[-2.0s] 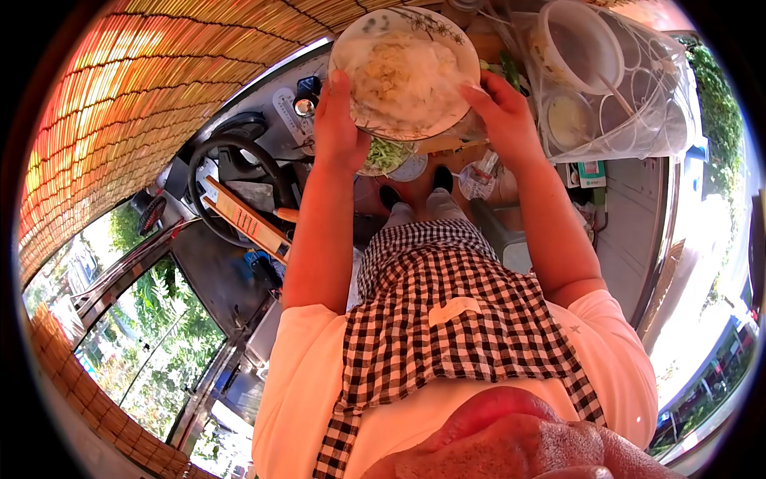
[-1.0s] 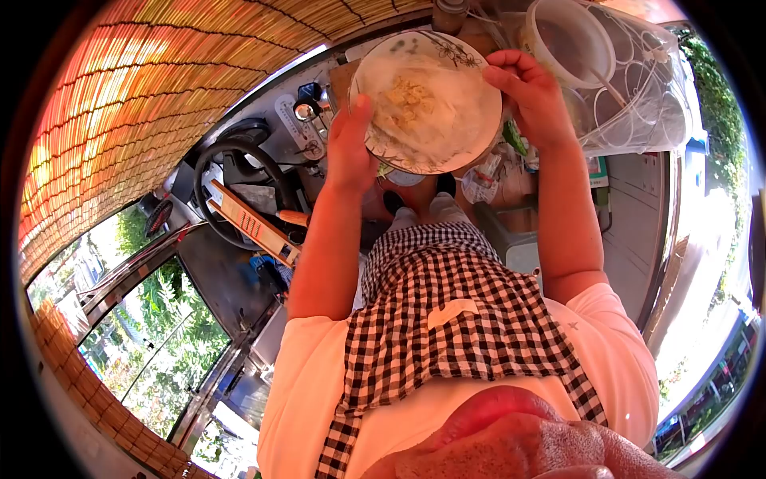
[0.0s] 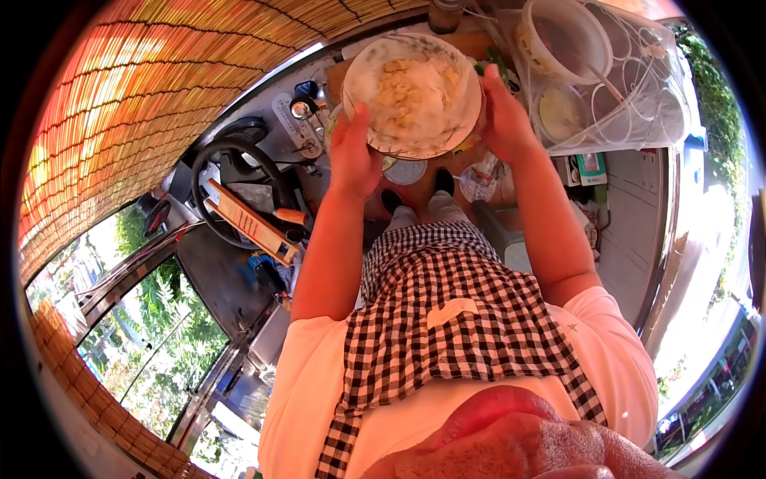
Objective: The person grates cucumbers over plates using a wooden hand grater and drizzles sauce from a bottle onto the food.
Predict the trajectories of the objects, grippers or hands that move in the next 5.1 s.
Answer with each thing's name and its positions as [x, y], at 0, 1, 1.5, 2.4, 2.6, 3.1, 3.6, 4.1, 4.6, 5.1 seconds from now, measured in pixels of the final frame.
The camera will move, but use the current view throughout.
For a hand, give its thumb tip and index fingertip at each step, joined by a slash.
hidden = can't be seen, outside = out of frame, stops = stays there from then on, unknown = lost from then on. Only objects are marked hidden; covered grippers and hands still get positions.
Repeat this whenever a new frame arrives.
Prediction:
patterned plate of pale noodles: [412, 95] [387, 57] [400, 54] stops
wooden hand grater: [248, 223] [248, 223] [248, 223] [252, 218] [252, 219] [212, 248] [294, 189] [382, 108] [401, 93] [373, 99]
dark green cucumber: hidden [453, 120] [453, 120] [453, 120] [458, 115] [473, 108] [470, 125] [499, 101] [484, 76] [485, 84]
left hand: [360, 106]/[374, 92] [287, 151]/[291, 145] [287, 167]/[286, 163] [277, 246]/[278, 251] [281, 248]/[285, 249] [241, 282]/[246, 282] [294, 249]/[299, 245] [368, 172]/[373, 178] [390, 156]/[394, 164] [365, 164]/[370, 168]
right hand: [483, 71]/[452, 77] [414, 42]/[416, 50] [436, 58]/[455, 37] [468, 122]/[478, 115] [467, 123]/[483, 114] [474, 114]/[491, 117] [478, 132]/[478, 128] [498, 126]/[499, 114] [480, 97]/[483, 88] [478, 102]/[490, 94]

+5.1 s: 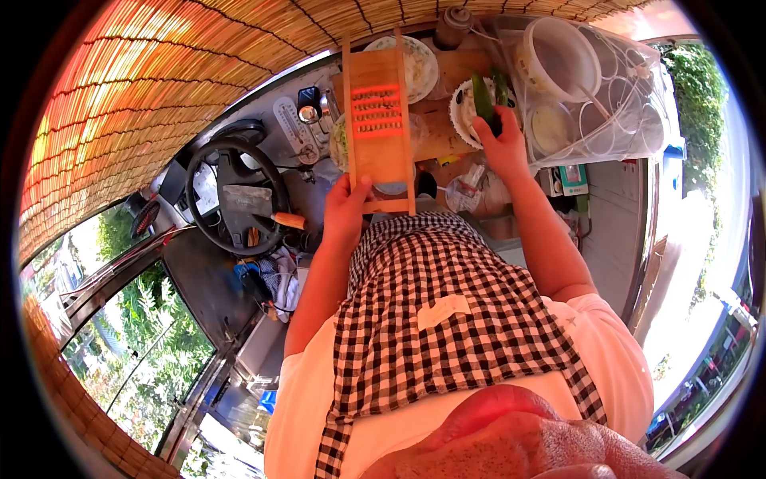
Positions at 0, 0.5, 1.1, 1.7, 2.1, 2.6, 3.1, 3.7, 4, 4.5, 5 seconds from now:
wooden hand grater: [377, 113] [305, 151] [289, 168] [265, 208] [246, 208] [244, 223] [230, 228] [230, 222] [230, 220] [236, 214] [230, 220]
dark green cucumber: [483, 103] [458, 104] [440, 134] stops
squeeze bottle of dark sauce: [451, 28] [451, 28] [451, 28] [448, 21] [388, 186] [375, 183] [372, 182] [370, 184] [373, 193] [394, 86] [394, 89]
left hand: [366, 176]/[369, 180] [309, 218]/[315, 217] [303, 232]/[309, 230] [292, 266]/[298, 263] [276, 260]/[283, 260] [276, 270]/[281, 267] [265, 271]/[270, 268] [264, 265]/[269, 260] stops
right hand: [476, 120]/[487, 112] [458, 126]/[472, 111] [450, 63]/[467, 57] [423, 28]/[451, 6] [383, 155]/[365, 170] [365, 157]/[347, 183] [360, 161]/[345, 174] [358, 159]/[344, 171] [362, 162]/[352, 177] [393, 62]/[361, 96] [393, 74]/[369, 94]

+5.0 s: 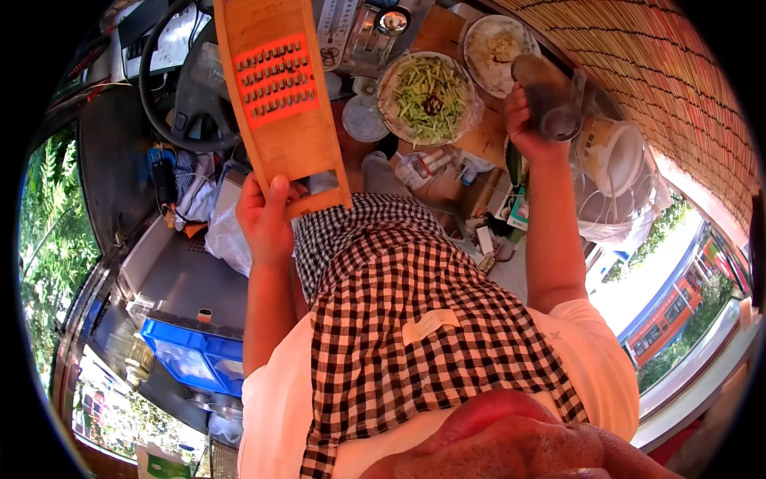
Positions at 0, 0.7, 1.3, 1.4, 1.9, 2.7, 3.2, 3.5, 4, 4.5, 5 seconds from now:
patterned plate of pale noodles: [500, 54] [500, 54] [500, 54] [500, 54] [500, 54] [488, 47] [484, 51] [485, 51] [489, 60] [473, 55] [473, 55]
wooden hand grater: [275, 83] [298, 69] [379, 74] [400, 80] [485, 105] [399, 89] [376, 86] [367, 83] [400, 81] [487, 100] [504, 100]
dark green cucumber: [513, 159] [513, 159] [513, 159] [513, 159] [513, 159] [513, 159] [513, 159] [513, 159] [513, 159] [526, 129] [522, 131]
squeeze bottle of dark sauce: [546, 97] [558, 106] [584, 81] [587, 81] [589, 80] [577, 68] stops
left hand: [279, 177]/[283, 176] [293, 172]/[295, 169] [355, 176]/[351, 175] [370, 180]/[364, 180] [437, 170]/[431, 175] [372, 181]/[371, 180] [353, 181]/[355, 180] [346, 179]/[348, 181] [369, 176]/[370, 179] [436, 168]/[431, 169] [459, 150]/[453, 153]
right hand: [555, 87]/[526, 80] [591, 101]/[569, 87] [578, 77]/[599, 82] [583, 77]/[602, 82] [583, 89]/[600, 95] [527, 74]/[532, 66] [518, 84]/[520, 79] [521, 83]/[529, 76] [526, 94]/[536, 86] [515, 158]/[530, 147] [515, 162]/[527, 150]

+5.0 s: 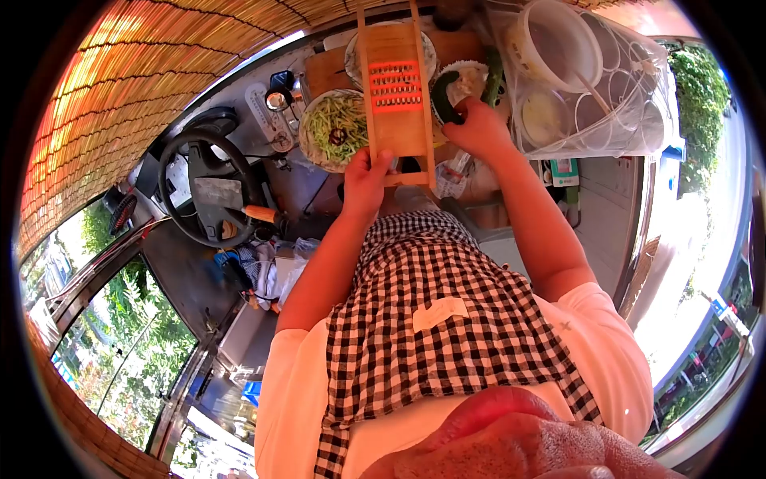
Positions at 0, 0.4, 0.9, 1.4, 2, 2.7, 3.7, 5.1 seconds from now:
wooden hand grater: [395, 87] [389, 75] [387, 71] [387, 66] stops
dark green cucumber: [442, 97] [463, 84] [405, 117] [402, 109] [406, 110] [393, 101] [381, 51] [381, 28]
left hand: [385, 151]/[388, 156] [386, 138]/[389, 137] [385, 126]/[388, 123] [388, 120]/[391, 121] [388, 122]/[392, 125] stops
right hand: [453, 127]/[463, 108] [459, 101]/[469, 87] [424, 141]/[417, 107] [423, 132]/[412, 99] [430, 136]/[417, 101] [410, 121]/[402, 90] [392, 65]/[383, 35] [380, 43]/[386, 20]

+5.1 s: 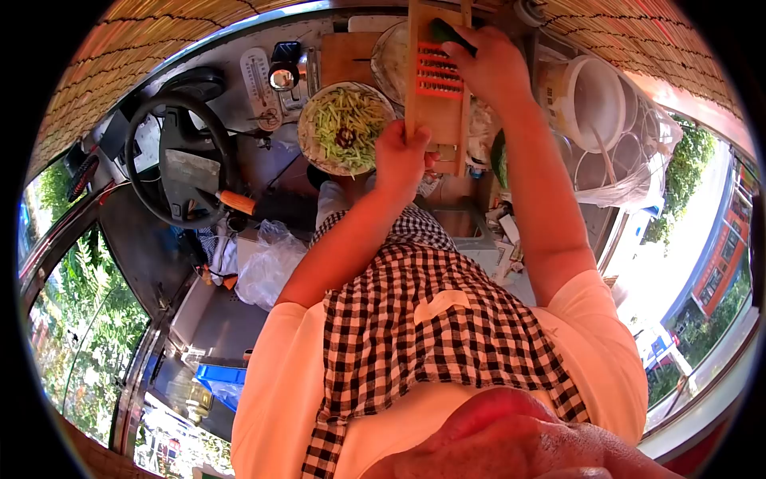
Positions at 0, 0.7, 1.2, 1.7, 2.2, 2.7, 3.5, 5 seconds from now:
dark green cucumber: [454, 38] [456, 38] [450, 103] [465, 112] [451, 102] [451, 42] [457, 26] [473, 109]
right hand: [450, 53]/[458, 33] [455, 44]/[463, 26] [448, 101]/[454, 79] [468, 126]/[468, 97] [456, 108]/[454, 85] [452, 53]/[456, 34] [450, 35]/[456, 25] [477, 121]/[484, 92]

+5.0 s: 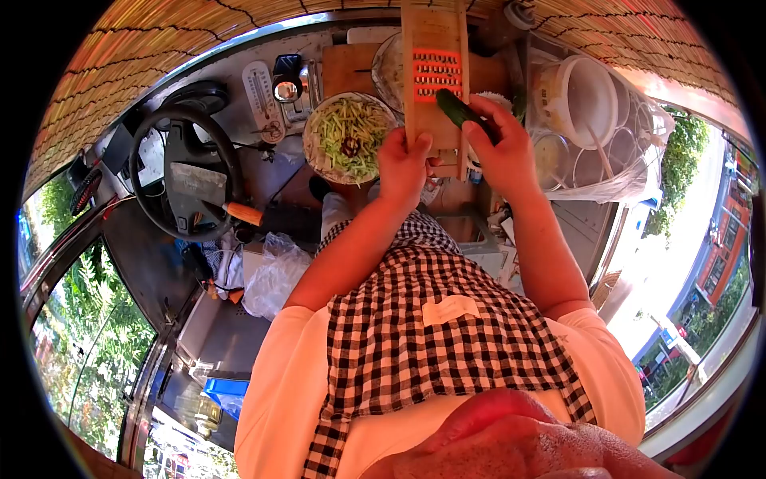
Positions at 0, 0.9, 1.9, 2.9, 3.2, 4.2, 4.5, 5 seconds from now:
dark green cucumber: [464, 116] [436, 89] [428, 97] [439, 34] [431, 42] [437, 105] [442, 65] [437, 101]
right hand: [468, 127]/[473, 99] [441, 108]/[445, 81] [436, 111]/[436, 86] [438, 52]/[443, 31] [434, 57]/[442, 40] [445, 129]/[447, 96] [450, 87]/[454, 64] [446, 114]/[449, 96]

